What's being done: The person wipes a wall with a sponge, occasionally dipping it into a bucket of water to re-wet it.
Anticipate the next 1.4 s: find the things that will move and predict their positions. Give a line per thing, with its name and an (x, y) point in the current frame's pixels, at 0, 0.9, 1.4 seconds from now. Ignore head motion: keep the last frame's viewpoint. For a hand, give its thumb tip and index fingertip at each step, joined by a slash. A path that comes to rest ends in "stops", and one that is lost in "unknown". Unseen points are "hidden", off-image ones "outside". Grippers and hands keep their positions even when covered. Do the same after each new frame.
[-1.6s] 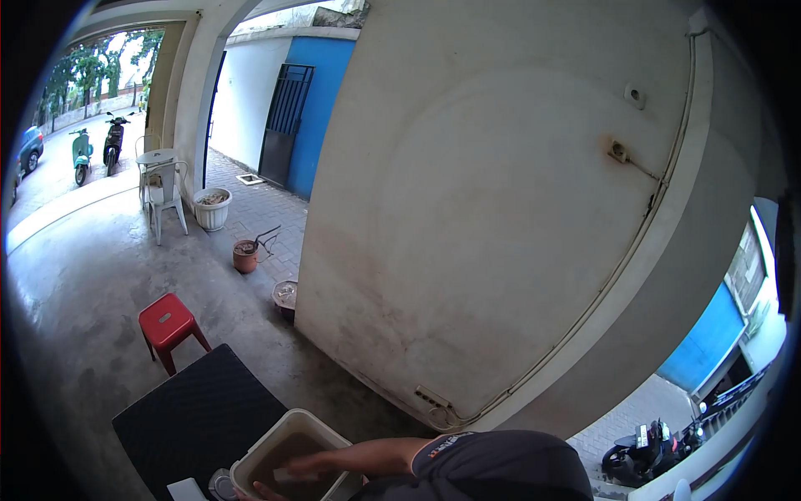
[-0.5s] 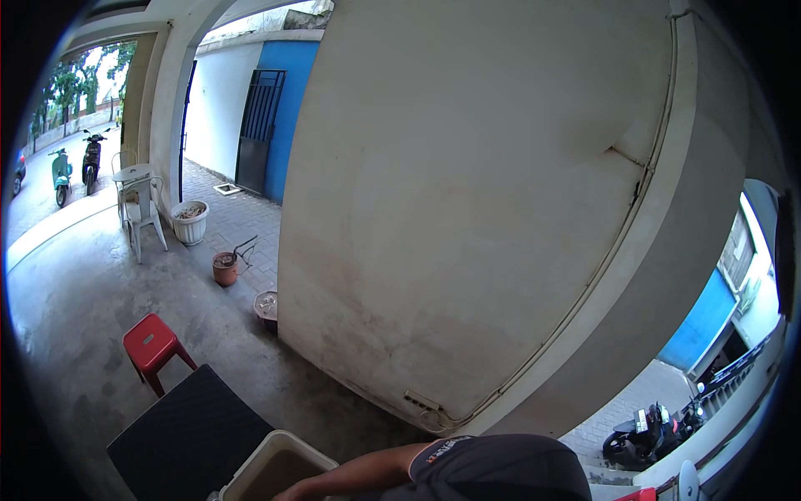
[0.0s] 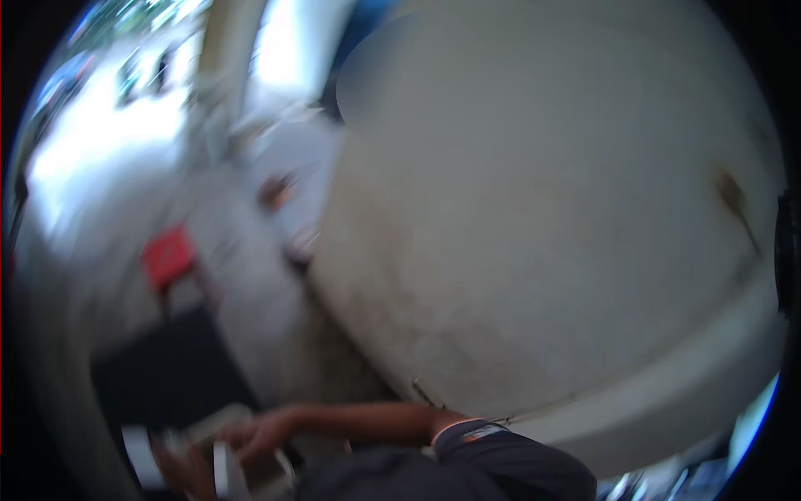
white rectangular sponge: (227, 467) (224, 479) (223, 483)
left hand: (175, 446)/(149, 447) outside (186, 493)/(166, 492)
right hand: (238, 456)/(216, 439) (258, 478)/(238, 482) (224, 488)/(223, 489)

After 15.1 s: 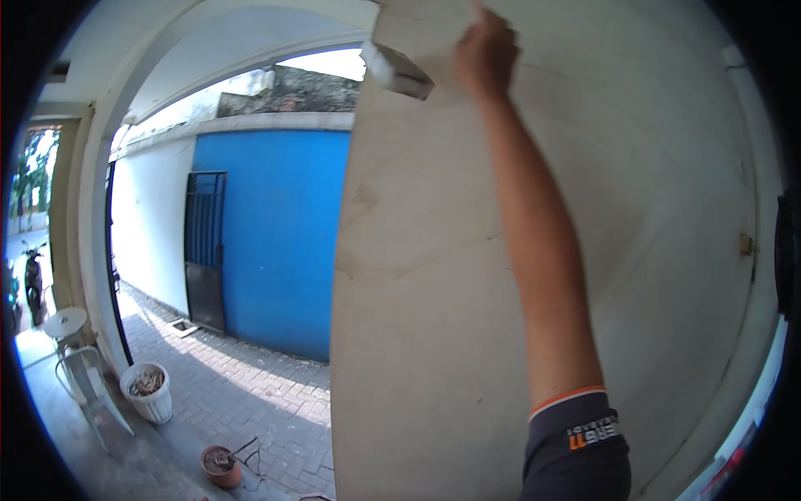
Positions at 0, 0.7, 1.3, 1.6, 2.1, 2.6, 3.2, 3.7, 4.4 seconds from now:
white rectangular sponge: (397, 70) outside (344, 472) (341, 430) (353, 405) (365, 379) (676, 126) (563, 54) (560, 38)
left hand: (225, 499)/(199, 497) (427, 484)/(445, 493) (304, 494)/(290, 439) (318, 427)/(313, 403) (268, 359)/(275, 339) (345, 382)/(318, 337) (305, 348)/(296, 337) (320, 366)/(330, 360) (323, 366)/(328, 370)
right hand: (461, 21)/(474, 4) (512, 359)/(486, 337) (354, 489)/(374, 444) (370, 436)/(369, 409) (270, 335)/(291, 337) (383, 355)/(350, 363) (674, 132)/(686, 124) (564, 64)/(572, 48) (562, 51)/(570, 38)

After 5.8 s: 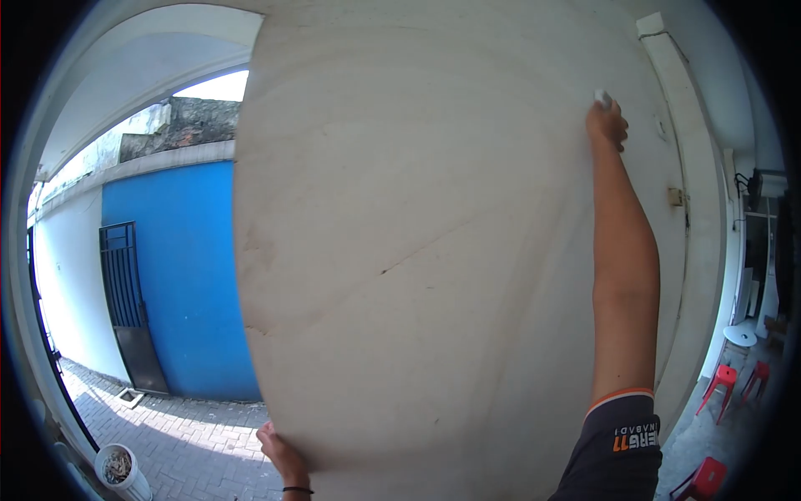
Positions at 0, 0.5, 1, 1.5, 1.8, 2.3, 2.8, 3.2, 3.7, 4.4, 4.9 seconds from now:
white rectangular sponge: (603, 99) (540, 50) (262, 41) (492, 46) (613, 120) (594, 113) (368, 42) (255, 84) (601, 144) (511, 99) (233, 144)
left hand: (269, 425)/(276, 423) (266, 425)/(284, 418) (270, 427)/(269, 424) (268, 429)/(267, 427) (257, 429)/(269, 421) (261, 427)/(275, 419) (248, 459)/(253, 452) (239, 483)/(242, 479) (280, 462)/(293, 448) (291, 464)/(289, 453) (286, 486)/(277, 478)
right hand: (599, 102)/(614, 102) (539, 55)/(549, 47) (264, 46)/(271, 29) (490, 55)/(505, 40) (611, 125)/(624, 120) (592, 119)/(603, 109) (369, 47)/(378, 26) (262, 82)/(269, 56) (598, 149)/(614, 141) (509, 109)/(523, 89) (235, 164)/(231, 129)

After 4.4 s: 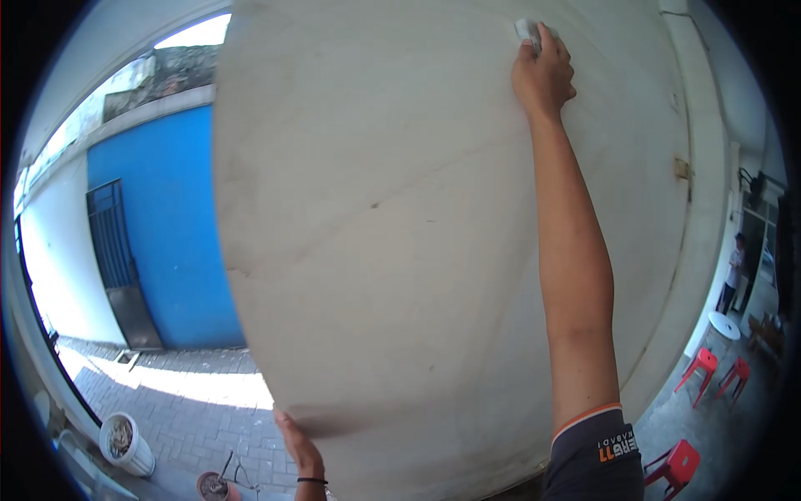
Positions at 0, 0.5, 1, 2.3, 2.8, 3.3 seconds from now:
white rectangular sponge: (528, 34) (214, 68) (572, 106) (173, 164) (584, 155) (393, 124)
left hand: (282, 416)/(280, 402) (278, 440)/(269, 430) (279, 417)/(289, 401) (282, 435)/(279, 419) (289, 439)/(287, 421) (263, 468)/(259, 454)
right hand: (526, 43)/(541, 26) (216, 89)/(212, 52) (566, 115)/(589, 101) (182, 193)/(165, 160) (580, 165)/(601, 152) (385, 154)/(397, 113)

